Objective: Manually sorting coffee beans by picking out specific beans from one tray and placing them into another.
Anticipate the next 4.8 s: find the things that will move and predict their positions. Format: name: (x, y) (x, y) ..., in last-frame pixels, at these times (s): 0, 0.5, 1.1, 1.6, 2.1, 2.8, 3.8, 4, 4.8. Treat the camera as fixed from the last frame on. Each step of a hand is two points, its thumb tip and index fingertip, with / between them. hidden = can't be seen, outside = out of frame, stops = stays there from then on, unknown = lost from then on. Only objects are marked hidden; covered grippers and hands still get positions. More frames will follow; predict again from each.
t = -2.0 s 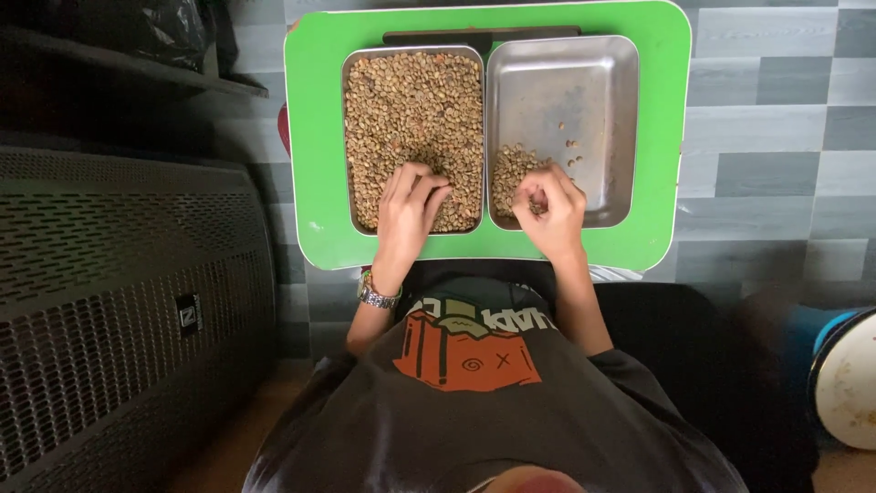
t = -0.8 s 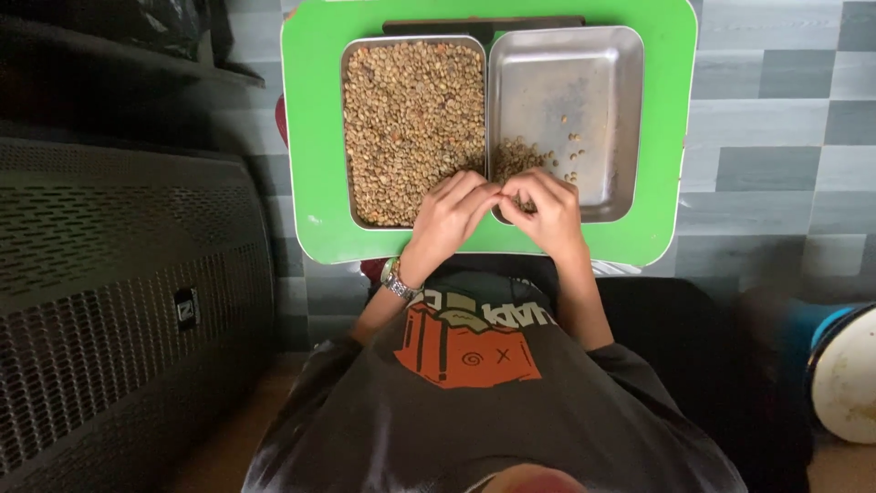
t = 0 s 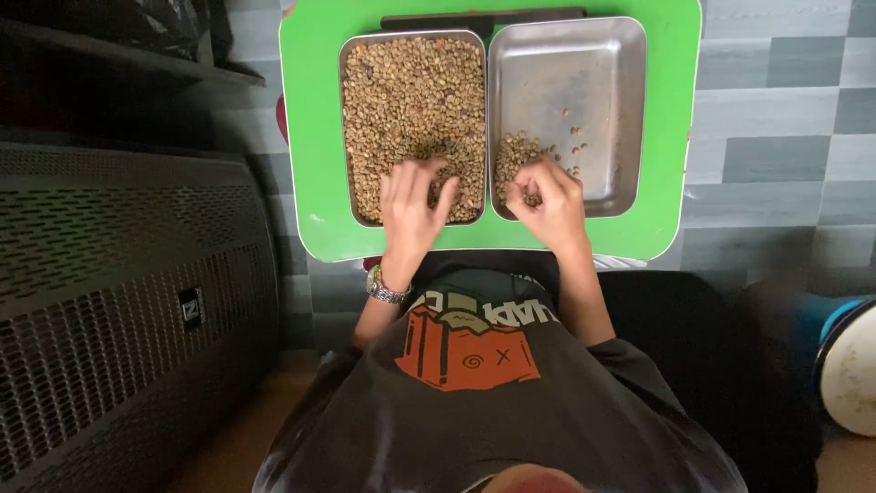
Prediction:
small tan coffee bean: hidden (442, 174) (482, 188) (504, 186) hidden hidden hidden hidden hidden
small tan coffee bean: hidden hidden hidden hidden hidden (452, 176) (499, 188) (499, 187) hidden
left hand: (456, 175)/(446, 162) (448, 174)/(438, 176) (482, 186)/(478, 182) (503, 189)/(502, 185) (489, 185)/(492, 183) (459, 178)/(446, 175) (502, 187)/(500, 189) (501, 188)/(500, 190) (471, 183)/(465, 177)
right hand: (513, 177)/(520, 183) (516, 178)/(518, 183) (498, 180)/(508, 177) (501, 180)/(507, 185) (513, 177)/(512, 185) (515, 177)/(514, 179) (502, 182)/(500, 184) (501, 183)/(501, 186) (510, 180)/(517, 185)

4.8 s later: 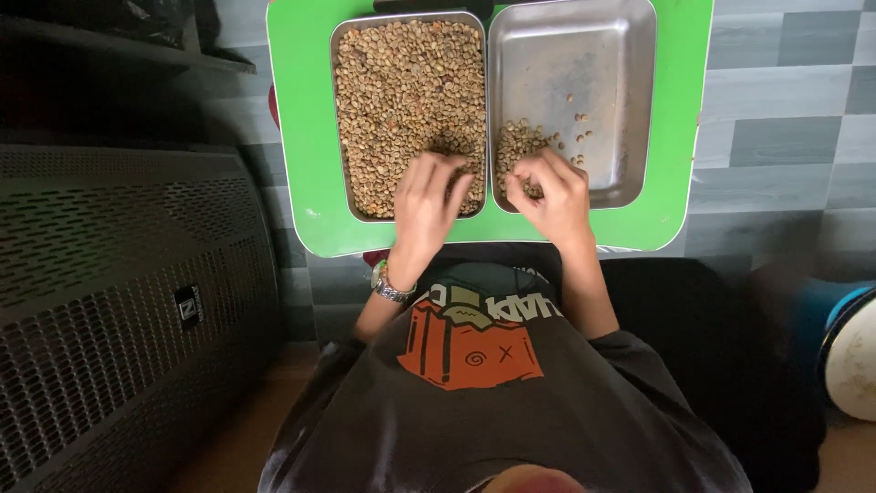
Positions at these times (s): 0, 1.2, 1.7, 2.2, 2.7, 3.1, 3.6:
small tan coffee bean: hidden hidden (456, 167) (458, 165) (504, 176) (498, 175) hidden
left hand: (470, 171)/(464, 164) (455, 166)/(447, 163) (460, 166)/(454, 168) (464, 163)/(455, 166) (509, 176)/(500, 173) (503, 176)/(488, 172) (465, 160)/(450, 164)

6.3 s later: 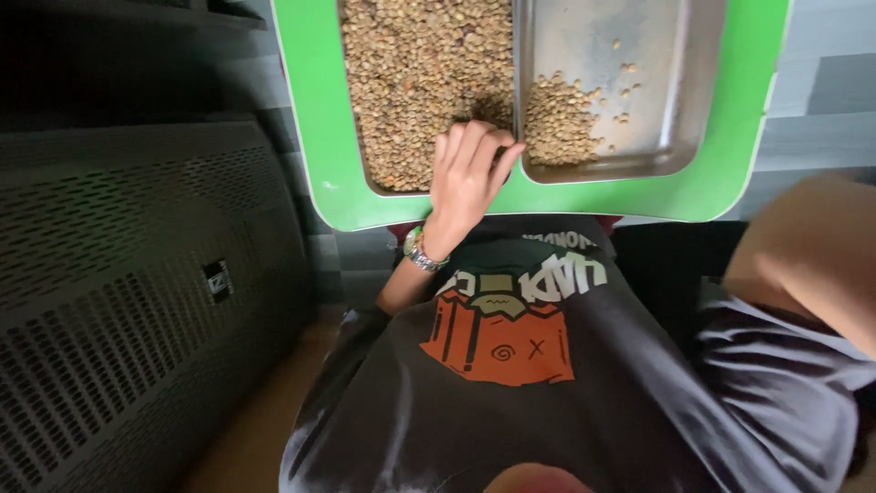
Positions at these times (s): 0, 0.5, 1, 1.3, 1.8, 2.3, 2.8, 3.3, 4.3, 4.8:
left hand: (526, 142)/(510, 141) (529, 140)/(512, 142) (529, 141)/(511, 143) (527, 139)/(510, 139) (530, 152)/(519, 148) (514, 148)/(488, 138) (469, 109)/(465, 93) (481, 110)/(478, 120) (491, 104)/(478, 80) (490, 105)/(485, 110)

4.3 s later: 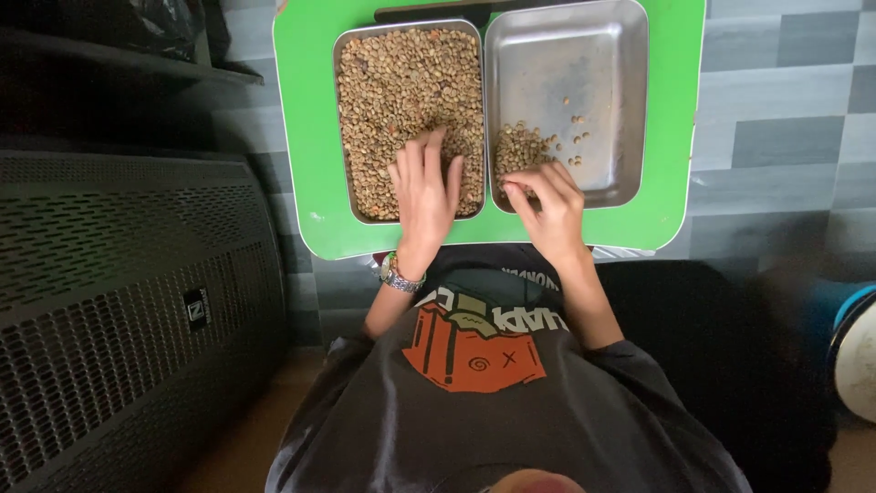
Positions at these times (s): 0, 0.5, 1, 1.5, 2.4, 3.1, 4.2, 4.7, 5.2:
small tan coffee bean: hidden (457, 153) (480, 166) (481, 173) hidden hidden hidden hidden hidden
small tan coffee bean: hidden hidden hidden hidden (465, 156) (486, 173) hidden hidden hidden
left hand: (462, 151)/(451, 131) (461, 152)/(457, 156) (475, 163)/(474, 162) (481, 171)/(476, 168) (471, 157)/(463, 157) (482, 171)/(480, 171) (468, 152)/(454, 135) (459, 153)/(460, 156) (458, 152)/(463, 160)
right hand: (508, 178)/(506, 180) (501, 187)/(504, 190) (484, 165)/(484, 165) (481, 171)/(482, 173) (511, 175)/(510, 173) (488, 176)/(487, 172) (508, 170)/(504, 173) (505, 168)/(501, 170) (500, 168)/(497, 170)

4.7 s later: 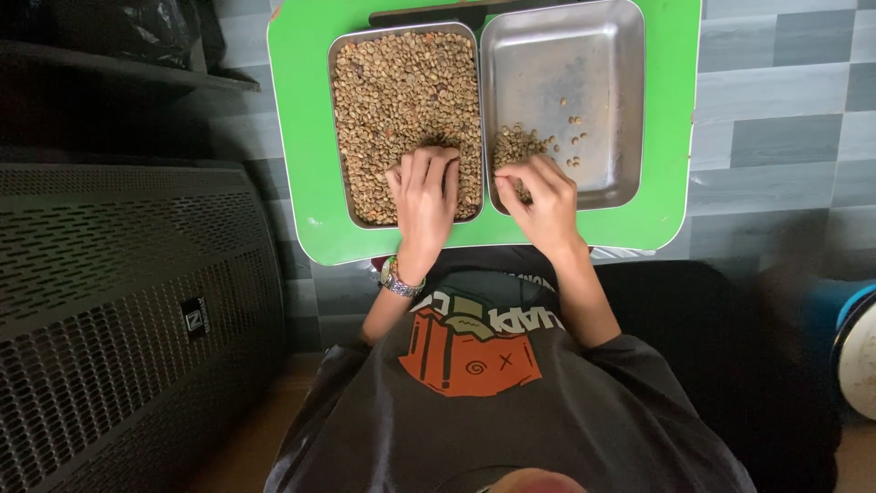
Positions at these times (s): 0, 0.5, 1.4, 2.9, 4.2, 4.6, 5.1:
small tan coffee bean: (457, 156) (458, 159) (487, 178) hidden hidden hidden hidden
left hand: (455, 157)/(456, 160) (455, 156)/(459, 163) (476, 175)/(479, 180) (483, 174)/(476, 173) (475, 163)/(466, 152) (475, 159)/(463, 152) (469, 158)/(459, 159)

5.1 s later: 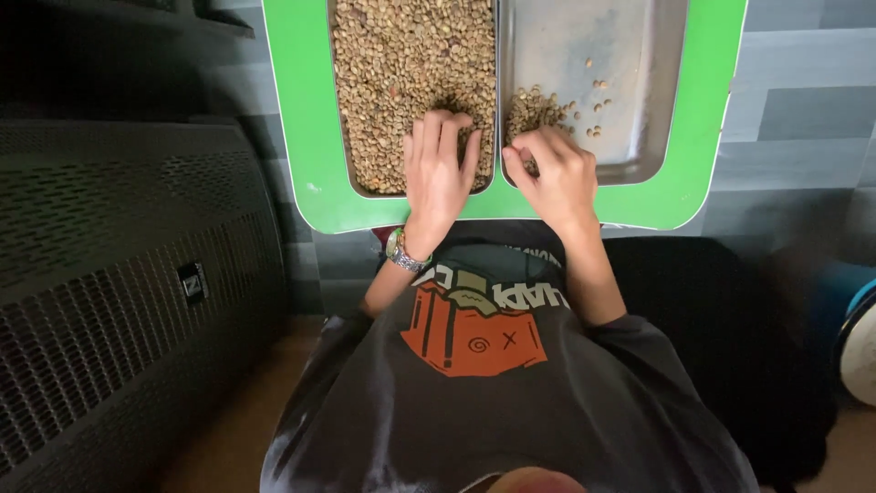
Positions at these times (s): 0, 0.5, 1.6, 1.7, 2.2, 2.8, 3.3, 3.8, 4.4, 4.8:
small tan coffee bean: hidden hidden hidden hidden hidden (473, 123) (504, 141) (541, 160) hidden hidden
left hand: (481, 126)/(471, 126) (482, 126)/(473, 130) (484, 124)/(482, 134) (487, 126)/(485, 134) (487, 126)/(486, 126) (470, 125)/(475, 125) (492, 142)/(502, 139) (543, 155)/(540, 158) (459, 142)/(440, 125) (456, 136)/(447, 136)
right hand: (508, 144)/(519, 151) (511, 144)/(520, 152) (511, 145)/(521, 153) (510, 145)/(520, 153) (511, 145)/(520, 153) (512, 146)/(521, 153) (513, 146)/(521, 147) (545, 150)/(547, 119) (531, 153)/(536, 124) (529, 151)/(532, 128)

